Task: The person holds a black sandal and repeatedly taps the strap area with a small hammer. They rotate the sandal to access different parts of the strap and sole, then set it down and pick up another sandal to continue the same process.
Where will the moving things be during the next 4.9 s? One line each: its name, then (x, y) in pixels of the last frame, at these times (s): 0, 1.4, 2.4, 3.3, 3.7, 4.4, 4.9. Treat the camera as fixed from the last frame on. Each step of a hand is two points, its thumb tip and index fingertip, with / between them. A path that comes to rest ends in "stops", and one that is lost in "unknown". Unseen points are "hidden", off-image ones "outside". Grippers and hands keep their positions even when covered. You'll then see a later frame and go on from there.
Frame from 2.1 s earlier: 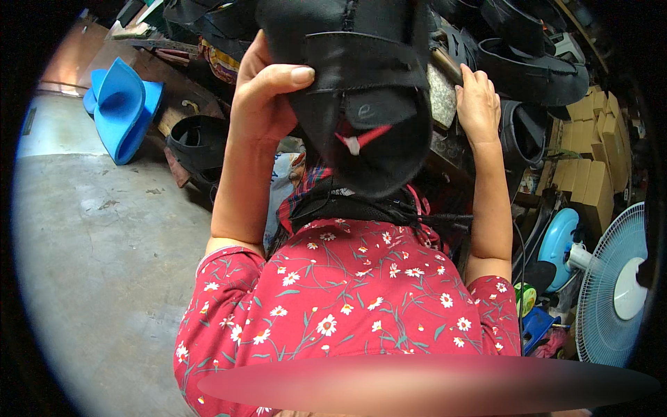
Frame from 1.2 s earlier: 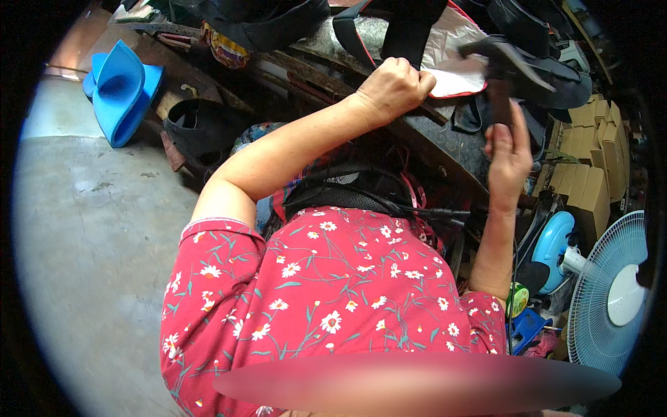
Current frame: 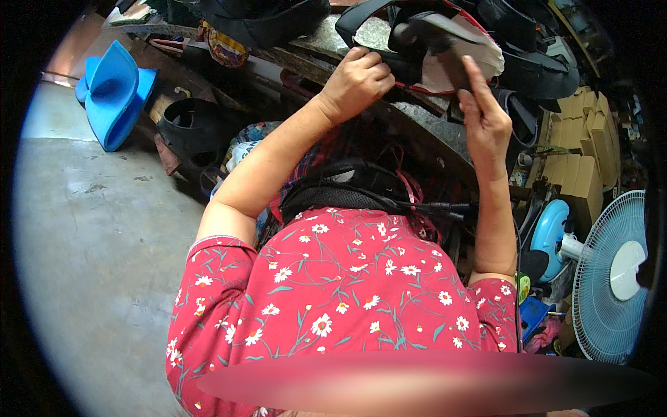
black leather sandal upper: (412, 44) (409, 45) (398, 54) (387, 45) (384, 47) (385, 53) (386, 45)
small claw hammer: (450, 60) (457, 60) (487, 85) (441, 79) (434, 81) (469, 71) (437, 87)
left hand: (382, 86)/(388, 80) (380, 84)/(386, 80) (351, 29)/(359, 29) (400, 101)/(382, 69) (402, 110)/(394, 90) (404, 105)/(390, 96) (405, 103)/(391, 92)
right hand: (454, 95)/(463, 68) (460, 96)/(470, 69) (492, 114)/(497, 90) (452, 101)/(456, 76) (444, 110)/(451, 84) (461, 102)/(471, 76) (446, 109)/(450, 83)

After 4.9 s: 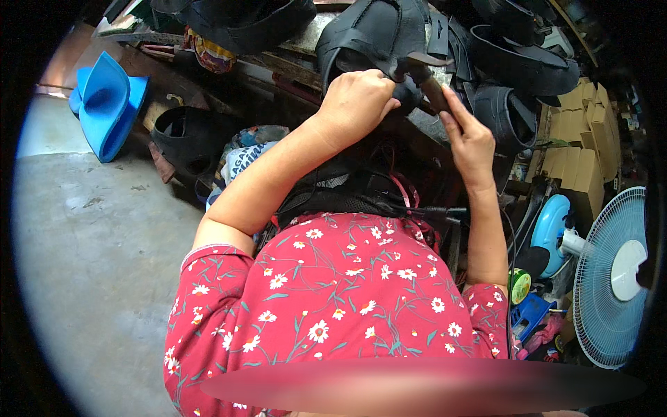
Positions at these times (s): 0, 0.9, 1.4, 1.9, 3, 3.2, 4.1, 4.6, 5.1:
black leather sandal upper: (375, 44) (372, 37) (412, 78) (400, 99) (423, 81) (413, 86) (441, 126) (446, 60) (448, 58)
left hand: (397, 103)/(383, 93) (378, 120)/(395, 98) (341, 40)/(334, 32) (357, 68)/(371, 66) (392, 68)/(376, 27) (373, 58)/(380, 55) (408, 108)/(484, 109) (423, 76)/(417, 52) (441, 71)/(431, 48)
right hand: (440, 108)/(444, 81) (442, 75)/(441, 55) (460, 82)/(451, 62) (451, 94)/(449, 75) (471, 85)/(460, 62) (478, 85)/(465, 68) (475, 77)/(437, 61) (484, 88)/(457, 62) (444, 76)/(443, 51)

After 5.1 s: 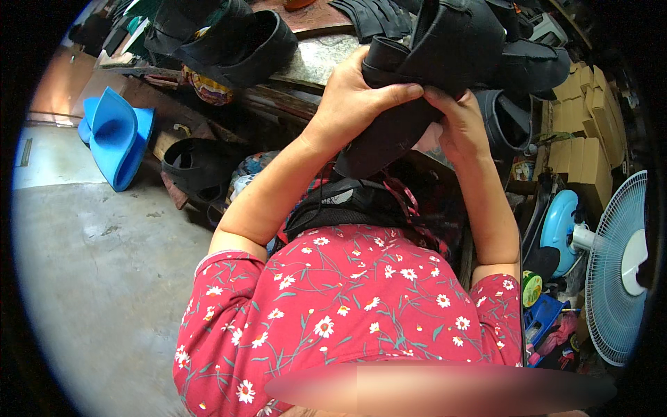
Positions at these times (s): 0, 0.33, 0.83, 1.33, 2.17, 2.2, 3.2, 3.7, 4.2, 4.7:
black leather sandal upper: (427, 73) (436, 83) (451, 82) (423, 97) (397, 63) (393, 65) (185, 212) (207, 219) (241, 212) (226, 221)
left hand: (419, 89)/(408, 66) (409, 91)/(401, 71) (424, 110)/(412, 76) (418, 78)/(402, 55) (391, 121)/(379, 59) (383, 123)/(372, 58) (255, 152)/(205, 109) (261, 182)/(246, 153) (264, 182)/(251, 182) (283, 146)/(272, 139)
right hand: (425, 92)/(423, 66) (425, 100)/(424, 74) (437, 106)/(444, 78) (429, 87)/(432, 67) (484, 87)/(486, 55) (506, 87)/(504, 48) (392, 132)/(388, 84) (384, 117)/(367, 85) (415, 94)/(412, 76) (413, 79)/(405, 61)

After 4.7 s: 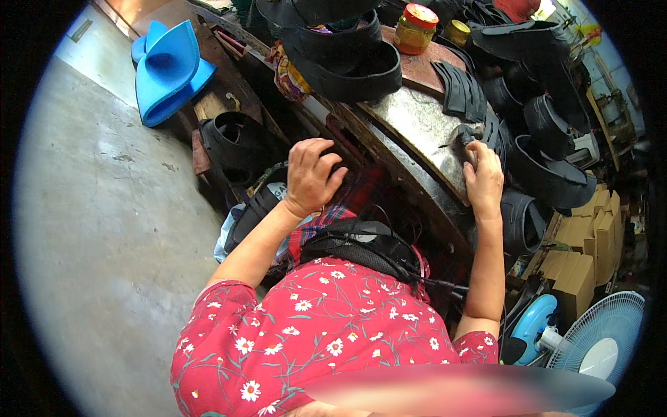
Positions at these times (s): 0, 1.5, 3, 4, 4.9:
small claw hammer: (467, 146) (439, 95) stops
black leather sandal upper: (236, 144) (242, 141) (290, 155) (452, 130) (469, 147)
left hand: (341, 169)/(337, 158) (217, 137)/(213, 134) (251, 157)/(249, 148) (409, 152)/(409, 127) (431, 151)/(440, 133)
right hand: (469, 162)/(471, 144) (481, 168)/(481, 159) (288, 152)/(304, 132) (467, 207)/(476, 198) (469, 212)/(474, 199)

